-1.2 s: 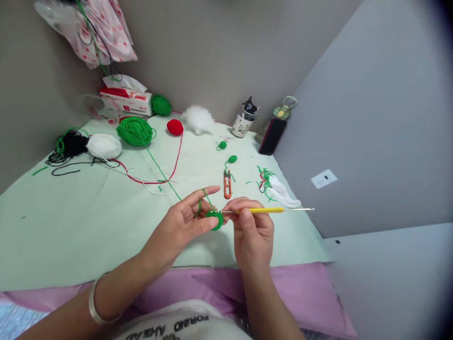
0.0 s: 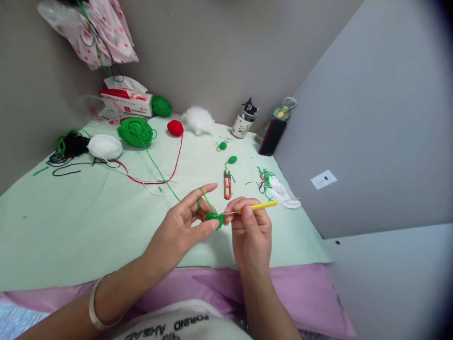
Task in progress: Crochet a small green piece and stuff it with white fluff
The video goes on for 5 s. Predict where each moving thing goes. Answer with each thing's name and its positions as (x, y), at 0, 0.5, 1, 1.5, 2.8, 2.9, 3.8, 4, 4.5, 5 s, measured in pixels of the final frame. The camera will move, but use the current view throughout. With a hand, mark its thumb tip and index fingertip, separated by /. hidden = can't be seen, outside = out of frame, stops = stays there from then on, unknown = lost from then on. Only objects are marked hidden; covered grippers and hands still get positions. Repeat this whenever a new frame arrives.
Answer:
yellow-handled crochet hook: (259, 207) (255, 202) (259, 214) (256, 215) (237, 249) (246, 239) (262, 214) (258, 235) (259, 225) (246, 243)
small green crochet piece: (215, 220) (213, 226) (220, 220) (216, 218) (214, 222) (215, 223) (211, 216) (211, 214) (210, 212) (209, 210)
left hand: (222, 217)/(217, 185) (218, 222)/(227, 193) (221, 216)/(225, 195) (221, 216)/(214, 181) (221, 212)/(220, 189) (218, 210)/(223, 195) (215, 215)/(218, 197) (214, 214)/(217, 196) (212, 215)/(218, 194) (208, 211)/(218, 196)
right hand: (245, 203)/(235, 210) (246, 199)/(237, 210) (238, 209)/(229, 210) (234, 210)/(228, 210) (221, 220)/(212, 215) (228, 219)/(219, 212) (238, 210)/(227, 213) (230, 223)/(221, 219) (231, 219)/(220, 220) (222, 227)/(209, 223)

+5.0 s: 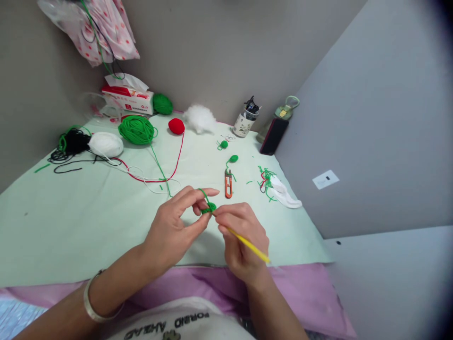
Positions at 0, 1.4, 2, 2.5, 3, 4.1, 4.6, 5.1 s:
yellow-handled crochet hook: (246, 243) (258, 203) (259, 204) (262, 234) (242, 259) (262, 237) (259, 200) (258, 200)
small green crochet piece: (210, 209) (208, 223) (217, 219) (208, 215) (207, 214) (212, 215) (228, 224) (234, 233)
left hand: (208, 210)/(219, 195) (212, 220)/(228, 197) (220, 219)/(223, 196) (209, 215)/(220, 195) (206, 212)/(220, 202) (213, 214)/(219, 196) (217, 229)/(236, 206) (224, 234)/(254, 223)
right hand: (222, 226)/(210, 223) (246, 199)/(238, 207) (242, 202)/(233, 207) (233, 223)/(220, 220) (219, 227)/(208, 220) (232, 226)/(222, 220) (248, 197)/(240, 208) (243, 202)/(235, 215)

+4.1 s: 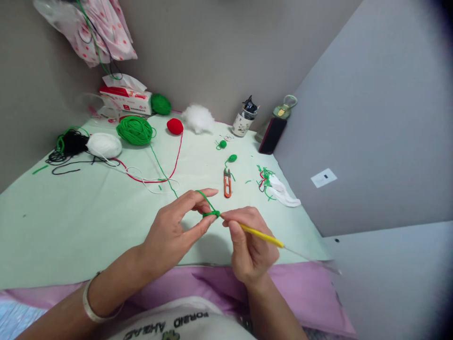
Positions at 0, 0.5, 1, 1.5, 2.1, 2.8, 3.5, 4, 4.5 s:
yellow-handled crochet hook: (260, 235) (257, 199) (256, 199) (281, 218) (268, 252) (266, 216) (262, 213) (264, 201) (230, 263)
small green crochet piece: (212, 214) (227, 223) (233, 232) (226, 220) (219, 214) (220, 222) (223, 217) (214, 218) (216, 214)
left hand: (212, 213)/(218, 195) (216, 228)/(235, 205) (223, 232)/(253, 222) (222, 222)/(227, 200) (221, 209)/(217, 189) (224, 215)/(226, 190) (224, 213)/(228, 193) (216, 216)/(221, 195) (220, 212)/(220, 187)
right hand: (231, 225)/(221, 219) (247, 196)/(238, 207) (241, 201)/(234, 214) (255, 215)/(242, 219) (234, 223)/(230, 218) (244, 211)/(232, 212) (238, 206)/(229, 205) (249, 202)/(235, 208) (219, 226)/(205, 223)

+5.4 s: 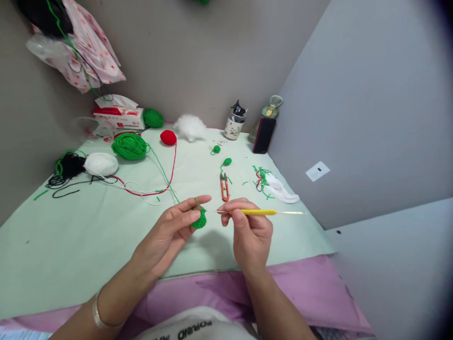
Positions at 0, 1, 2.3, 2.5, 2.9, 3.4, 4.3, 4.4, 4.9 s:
yellow-handled crochet hook: (256, 212) (249, 205) (250, 204) (234, 204) (252, 201) (248, 214) (250, 242) (241, 256) (247, 250)
small green crochet piece: (199, 219) (206, 222) (210, 240) (204, 246) (208, 228) (208, 230) (202, 224) (201, 222) (209, 227)
left hand: (206, 210)/(211, 199) (209, 224)/(208, 204) (218, 245)/(220, 204) (220, 253)/(225, 209) (210, 229)/(209, 202) (214, 232)/(199, 181) (204, 224)/(202, 190) (203, 223)/(203, 192) (212, 220)/(209, 189)
right hand: (232, 209)/(222, 210) (233, 206)/(225, 212) (240, 207)/(231, 217) (229, 207)/(224, 221) (241, 201)/(232, 212) (227, 216)/(219, 218) (220, 234)/(208, 234) (216, 235)/(203, 232) (220, 234)/(208, 227)

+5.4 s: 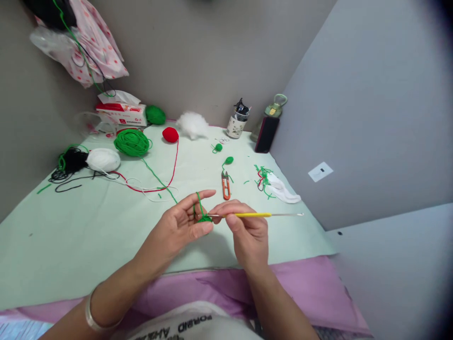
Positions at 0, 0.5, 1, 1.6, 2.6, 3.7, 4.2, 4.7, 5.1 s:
yellow-handled crochet hook: (251, 215) (254, 206) (250, 204) (251, 218) (246, 209) (264, 206) (264, 216) (259, 227) (258, 204)
small green crochet piece: (205, 220) (207, 223) (206, 227) (212, 226) (220, 241) (219, 214) (215, 217) (220, 222) (213, 220)
left hand: (214, 219)/(214, 191) (211, 222)/(209, 184) (211, 226)/(214, 187) (210, 220)/(206, 181) (176, 195)/(171, 208) (204, 203)/(215, 181) (214, 217)/(211, 176) (221, 227)/(210, 171) (220, 218)/(212, 179)
right hand: (226, 213)/(215, 215) (233, 207)/(222, 210) (235, 207)/(227, 214) (227, 215)/(218, 214) (242, 214)/(236, 221) (247, 203)/(239, 205) (238, 210)/(232, 210) (233, 217)/(228, 214) (242, 203)/(233, 207)

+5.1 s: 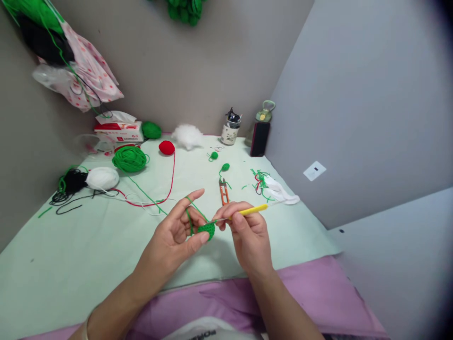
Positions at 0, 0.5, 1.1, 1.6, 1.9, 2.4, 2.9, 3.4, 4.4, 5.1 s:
yellow-handled crochet hook: (249, 211) (255, 231) (265, 228) (227, 264) (251, 211) (246, 191) (243, 150) (193, 176) stops
small green crochet piece: (207, 230) (199, 229) (200, 230) (207, 236) (203, 228) (217, 232) (199, 196) (177, 183) (169, 182) (173, 170)
left hand: (213, 228)/(204, 190) (206, 227)/(199, 192) (205, 224)/(204, 196) (210, 222)/(209, 197) (204, 220)/(210, 209) (224, 229)/(228, 222) (209, 182)/(208, 197) (183, 173)/(185, 182) (173, 169)/(177, 182) (174, 163)/(175, 170)
right hand: (233, 211)/(224, 216) (226, 231)/(210, 230) (238, 223)/(227, 223) (213, 235)/(200, 228) (232, 211)/(224, 215) (230, 184)/(221, 183) (234, 139)/(224, 144) (248, 133)/(260, 129) (245, 136)/(262, 131) (166, 176)/(165, 163)

